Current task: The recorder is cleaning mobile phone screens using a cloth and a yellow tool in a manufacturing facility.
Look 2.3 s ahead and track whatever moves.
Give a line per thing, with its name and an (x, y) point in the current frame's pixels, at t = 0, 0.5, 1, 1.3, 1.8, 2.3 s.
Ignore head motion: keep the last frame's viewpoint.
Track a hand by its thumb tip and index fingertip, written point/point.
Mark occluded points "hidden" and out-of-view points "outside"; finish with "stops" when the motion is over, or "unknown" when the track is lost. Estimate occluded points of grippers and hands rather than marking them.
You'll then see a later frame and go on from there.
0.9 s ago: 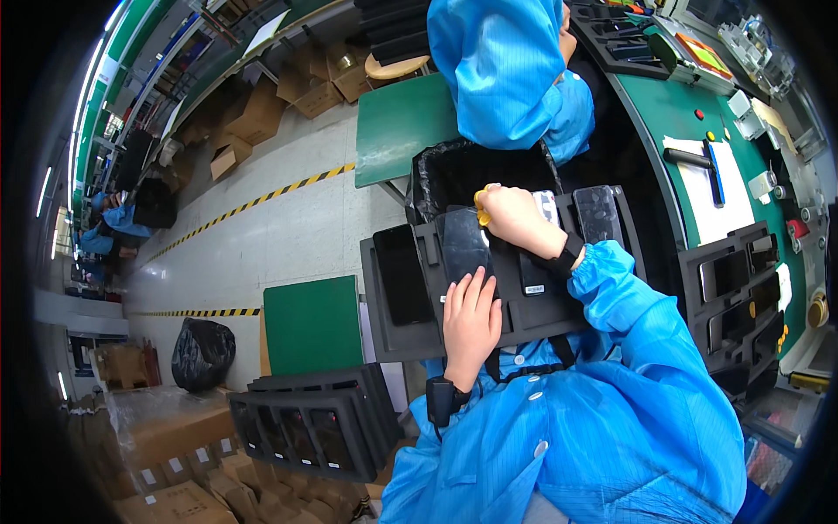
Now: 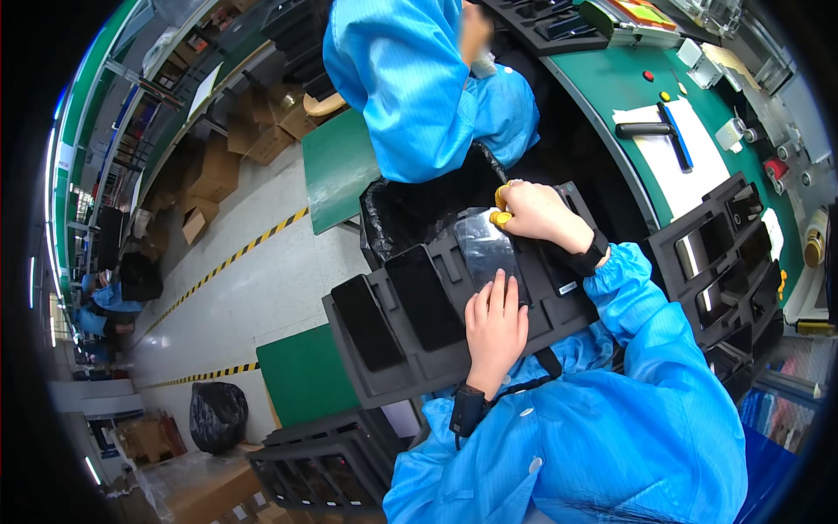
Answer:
clear protective screen film: (487, 253) (491, 357) hidden hidden hidden hidden
clear protective screen film: (554, 236) (554, 236) (553, 234) (555, 234) (577, 305) hidden
left hand: (522, 309)/(512, 281) (516, 347)/(508, 341) (572, 289)/(569, 264) (574, 289)/(571, 263) (562, 299)/(561, 288) (452, 207)/(445, 191)
right hand: (503, 217)/(506, 207) (547, 366)/(542, 356) (555, 191)/(555, 180) (560, 197)/(566, 188) (597, 336)/(593, 321) (634, 241)/(582, 230)

